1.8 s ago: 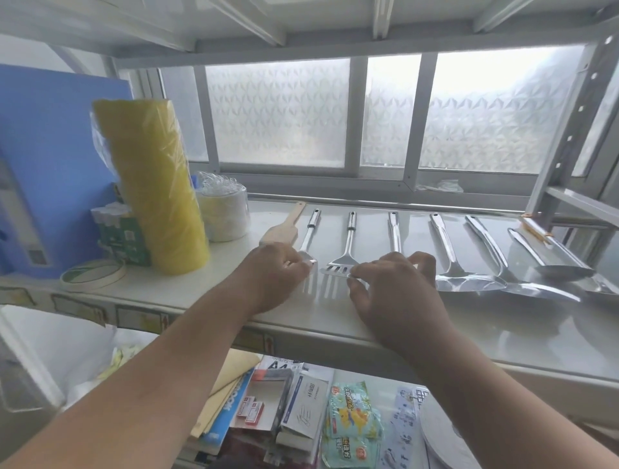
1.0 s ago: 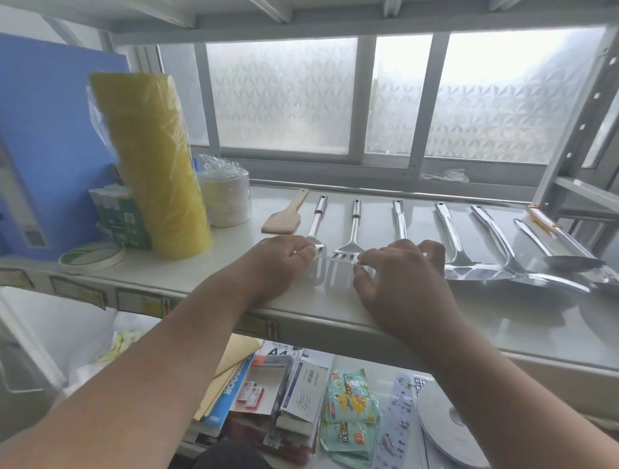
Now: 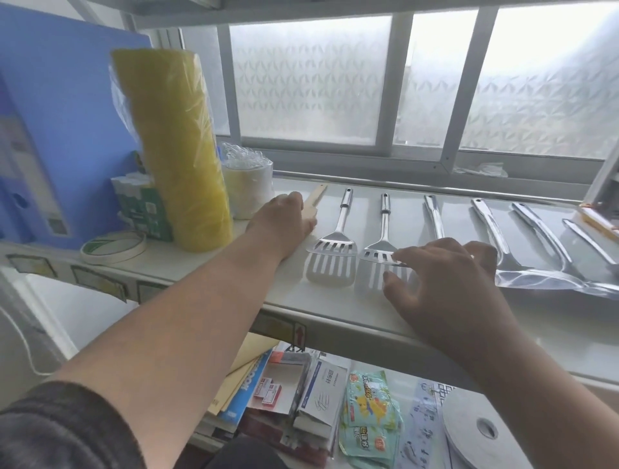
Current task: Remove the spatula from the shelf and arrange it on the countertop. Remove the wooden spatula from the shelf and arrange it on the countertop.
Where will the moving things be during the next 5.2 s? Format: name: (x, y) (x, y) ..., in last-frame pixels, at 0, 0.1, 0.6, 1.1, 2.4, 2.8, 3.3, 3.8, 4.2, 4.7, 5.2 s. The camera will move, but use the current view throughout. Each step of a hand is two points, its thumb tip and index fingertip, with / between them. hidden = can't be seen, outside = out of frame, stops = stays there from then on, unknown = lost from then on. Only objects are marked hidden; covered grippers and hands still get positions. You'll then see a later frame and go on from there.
wooden spatula: (309, 206) (305, 201) (308, 214) (297, 211) stops
large ladle with orange-trimmed handle: (602, 223) (602, 223) (602, 223) (602, 223) (602, 223) (602, 223) outside outside (553, 210) (501, 168) (588, 155)
left hand: (313, 217)/(297, 209) (298, 201)/(290, 198) (302, 221)/(305, 221) (295, 223)/(296, 233) (334, 214)/(335, 234) (504, 218)/(486, 203) outside outside (487, 177)/(517, 127) (409, 199)/(409, 201) outside/(581, 266)
right hand: (387, 273)/(394, 263) (389, 272)/(394, 263) (392, 270)/(395, 261) (394, 271)/(396, 262) (443, 267)/(440, 257) outside outside outside outside outside (603, 281)/outside

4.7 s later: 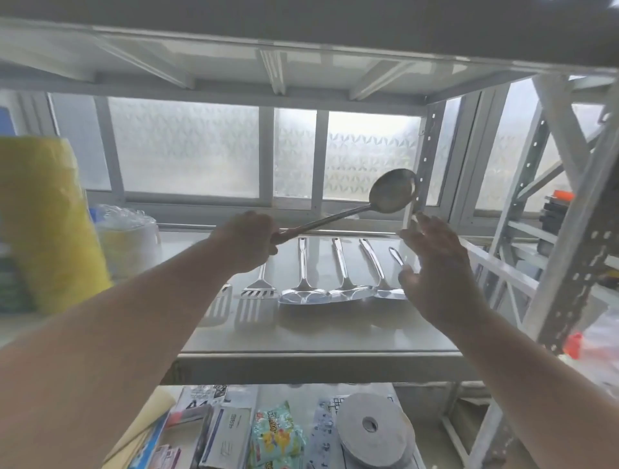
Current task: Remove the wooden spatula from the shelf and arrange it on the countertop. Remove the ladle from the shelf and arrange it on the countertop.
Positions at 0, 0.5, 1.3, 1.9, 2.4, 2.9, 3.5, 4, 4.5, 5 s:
large ladle with orange-trimmed handle: (339, 217) (379, 209) (435, 220) (432, 232) (437, 243) (438, 250) stops
small steel ladle: (397, 257) (397, 257) hidden hidden (412, 251) hidden hidden (383, 250) stops
left hand: (270, 246)/(269, 248) (394, 268)/(370, 281) (443, 261)/(441, 254) (435, 263)/(440, 262) (416, 284)/(415, 289) (398, 282)/(396, 280) (392, 290)/(390, 276) (389, 289)/(393, 280) (396, 283)/(394, 281) (392, 286)/(394, 281)
right hand: (410, 274)/(402, 241) (365, 289)/(385, 266) (441, 263)/(447, 281) (441, 266)/(451, 285) (448, 270)/(448, 285) (450, 272)/(450, 287) (455, 285)/(452, 290) (450, 290)/(455, 291) stops

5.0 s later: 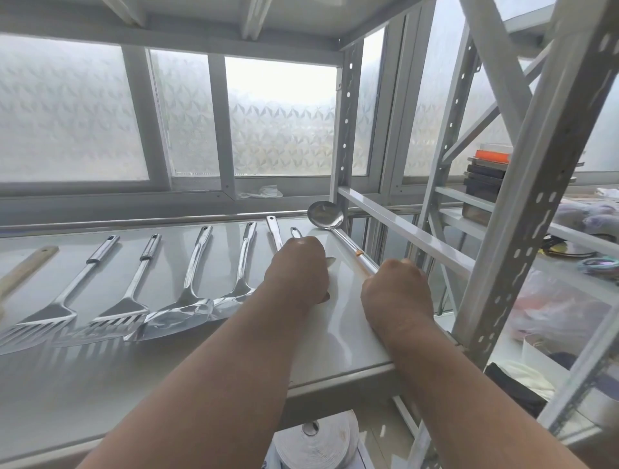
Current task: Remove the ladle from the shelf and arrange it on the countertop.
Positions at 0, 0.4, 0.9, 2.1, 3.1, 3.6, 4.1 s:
large ladle with orange-trimmed handle: (351, 246) (352, 244) (322, 243) stops
small steel ladle: (298, 236) (298, 235) (299, 225) (325, 222) (312, 257) (311, 252) (313, 247)
left hand: (312, 279)/(314, 273) (314, 281)/(313, 272) (315, 270)/(313, 265) (309, 220)/(309, 200) (288, 282)/(297, 295) (290, 286)/(296, 297) (281, 280)/(294, 295)
right hand: (381, 277)/(387, 276) (372, 279)/(387, 275) (366, 275)/(384, 267) (381, 266)/(374, 271) (346, 285)/(349, 294) (344, 283)/(340, 290) (345, 265)/(338, 268)

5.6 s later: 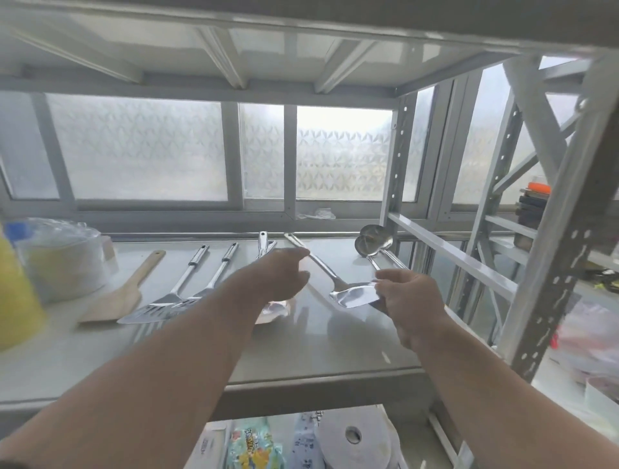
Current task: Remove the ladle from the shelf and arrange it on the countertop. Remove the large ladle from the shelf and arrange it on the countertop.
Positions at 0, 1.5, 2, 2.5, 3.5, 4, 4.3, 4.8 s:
solid steel turner: (330, 274) (319, 248) (337, 239) (338, 253) (338, 261) (343, 259) stops
left hand: (306, 270)/(307, 247) (281, 264)/(274, 278) unknown
right hand: (378, 287)/(375, 277) (334, 288)/(338, 265) (344, 280)/(331, 281) (359, 284)/(343, 277) (347, 302)/(351, 309) (354, 300)/(347, 303) (355, 300)/(354, 305) (359, 298)/(357, 303)

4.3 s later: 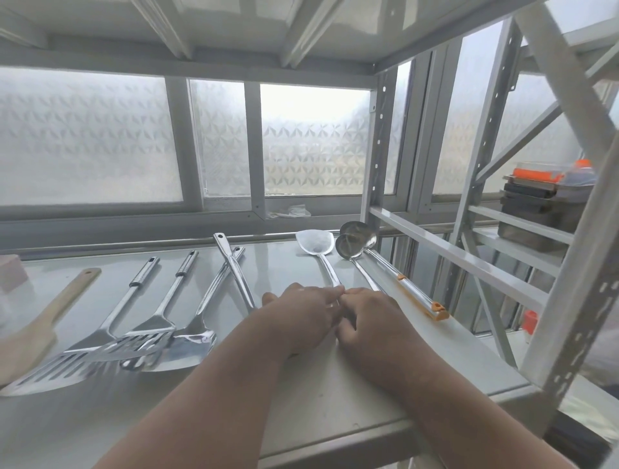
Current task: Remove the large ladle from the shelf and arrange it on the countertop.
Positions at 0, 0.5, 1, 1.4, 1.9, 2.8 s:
solid steel turner: (243, 286) (243, 286) (243, 286) (243, 286) (243, 286) (253, 297)
left hand: (345, 298)/(348, 282) (335, 302)/(350, 280) (336, 303)/(349, 279) (336, 303)/(351, 280) (336, 304)/(353, 280) (296, 337)/(265, 342)

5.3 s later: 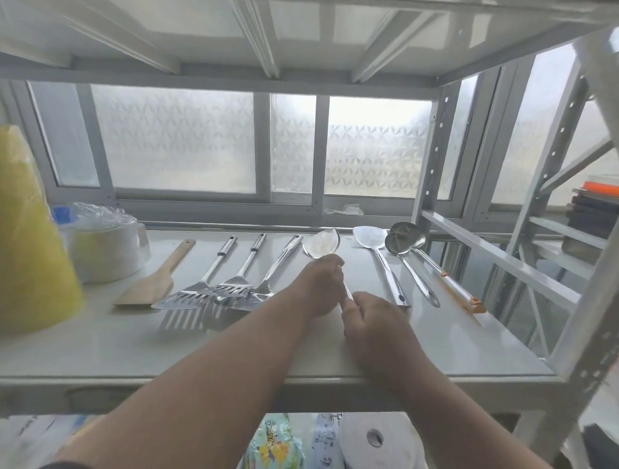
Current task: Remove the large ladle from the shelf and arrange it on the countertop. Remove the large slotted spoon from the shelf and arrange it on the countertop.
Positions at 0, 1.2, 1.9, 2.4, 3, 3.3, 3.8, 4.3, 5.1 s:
left hand: (334, 269)/(339, 265) (334, 273)/(341, 280) (338, 261)/(338, 270) (340, 262)/(338, 275) (340, 262)/(341, 267) (341, 261)/(339, 273) (341, 257)/(335, 275) (339, 258)/(337, 275) (313, 307)/(315, 322)
right hand: (347, 298)/(355, 324) (347, 321)/(331, 311) (356, 305)/(334, 292) (345, 308)/(331, 285) (347, 305)/(332, 283) (345, 303)/(333, 286) (341, 300)/(335, 295) (344, 303)/(337, 290) (340, 306)/(329, 283)

